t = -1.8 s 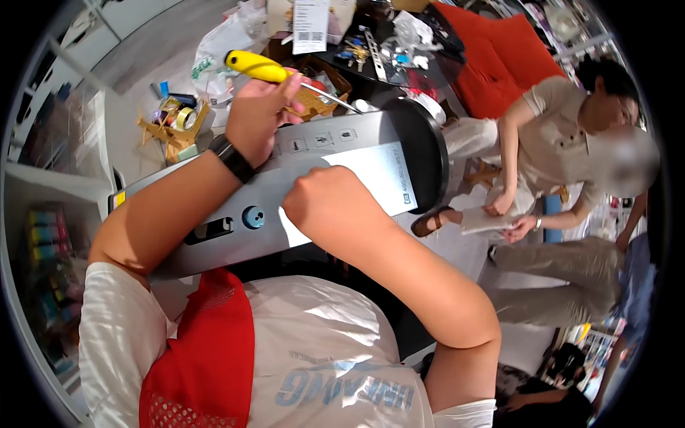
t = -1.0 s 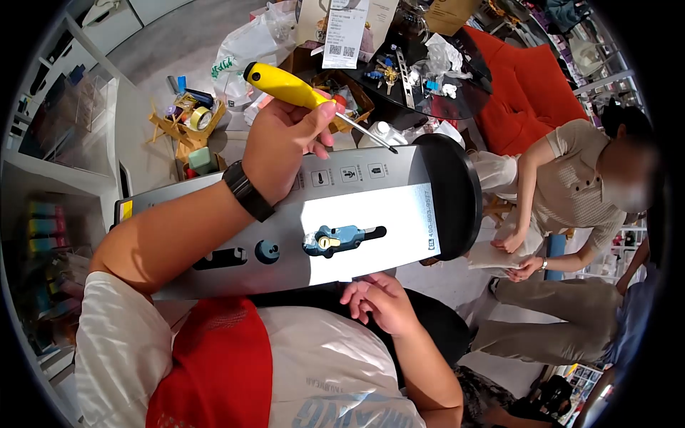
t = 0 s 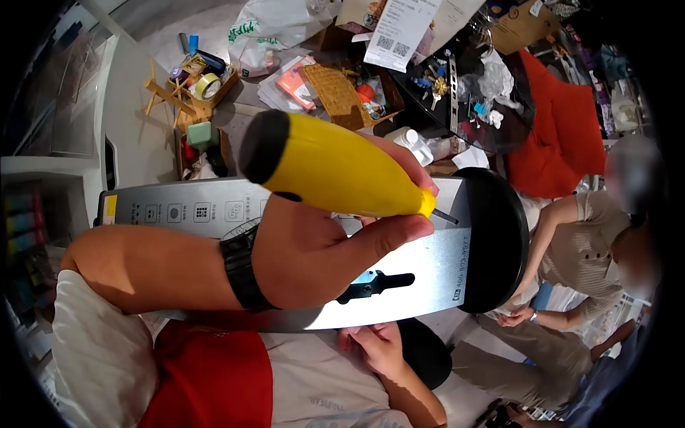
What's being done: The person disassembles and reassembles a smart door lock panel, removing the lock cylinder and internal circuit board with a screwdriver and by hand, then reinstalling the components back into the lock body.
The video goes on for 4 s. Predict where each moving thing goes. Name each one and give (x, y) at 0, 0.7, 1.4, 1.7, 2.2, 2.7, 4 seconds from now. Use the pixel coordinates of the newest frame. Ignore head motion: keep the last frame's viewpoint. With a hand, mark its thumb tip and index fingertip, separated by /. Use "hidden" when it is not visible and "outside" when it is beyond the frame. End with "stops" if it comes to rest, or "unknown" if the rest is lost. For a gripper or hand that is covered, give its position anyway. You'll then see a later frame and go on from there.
yellow-handled screwdriver: (359, 177) (403, 176) (411, 236) (309, 371) (320, 363) stops
silver lock display stand with black base: (359, 251) (339, 274) (335, 327) (347, 327) (387, 307) (401, 297) (379, 292)
blue lock body with brass cylinder: (362, 284) (346, 272) (349, 296) (341, 296) (354, 340) (363, 328) (353, 312)
left hand: (409, 230)/(417, 196) (438, 231)/(447, 179) (402, 260)/(427, 265) (319, 368)/(332, 371) (324, 356)/(341, 367) (336, 346)/(342, 360) (340, 330)/(347, 352)
right hand: (351, 326)/(341, 322) (363, 316)/(352, 317) (360, 329)/(348, 332) (355, 334)/(343, 338) (359, 341)/(338, 339) (368, 334)/(362, 305) (345, 307)/(356, 281)

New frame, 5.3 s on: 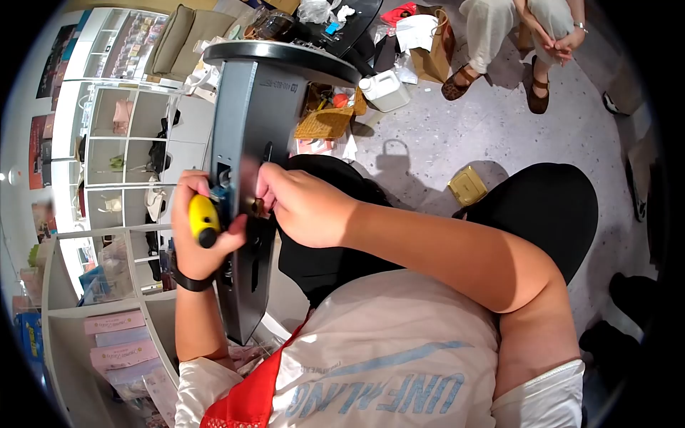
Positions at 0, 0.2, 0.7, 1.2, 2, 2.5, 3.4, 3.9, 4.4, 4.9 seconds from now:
yellow-handled screwdriver: (202, 212) (183, 191) (213, 140) (237, 127) (254, 128) (248, 128) (270, 116) (258, 122) (250, 128) (243, 137)
silver lock display stand with black base: (246, 177) (252, 174) (265, 180) (261, 184) (281, 190) (294, 187) (297, 194) (294, 186) (295, 180) (301, 163)
blue lock body with brass cylinder: (236, 201) (232, 201) (257, 175) (256, 173) (275, 166) (289, 157) (305, 154) (297, 152) (290, 159) (282, 170)
left hand: (239, 219)/(205, 193) (221, 208)/(198, 177) (230, 166)/(232, 138) (247, 149)/(260, 123) (266, 128)/(283, 129) (260, 131)/(277, 126) (281, 128)/(285, 128) (270, 128)/(284, 130) (268, 131)/(277, 130) (248, 137)/(266, 128)
right hand: (278, 205)/(269, 193) (267, 205)/(257, 191) (277, 180)/(267, 156) (264, 172)/(255, 169) (277, 165)/(275, 160) (312, 181)/(321, 175) (330, 159)/(327, 160) (317, 154)/(308, 159) (318, 162)/(312, 164) (295, 182)/(291, 179)

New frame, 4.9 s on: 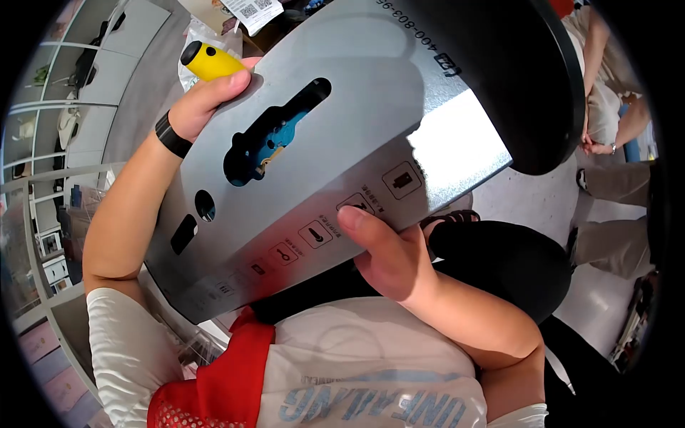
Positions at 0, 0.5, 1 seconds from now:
yellow-handled screwdriver: (222, 66) (237, 69) (234, 65)
silver lock display stand with black base: (337, 160) (322, 174) (317, 179)
blue lock body with brass cylinder: (273, 144) (281, 145) (287, 146)
left hand: (236, 72)/(263, 63) (257, 77)/(271, 69) (263, 71)/(281, 76)
right hand: (345, 211)/(328, 196) (357, 201)/(334, 178) (364, 195)/(337, 177)

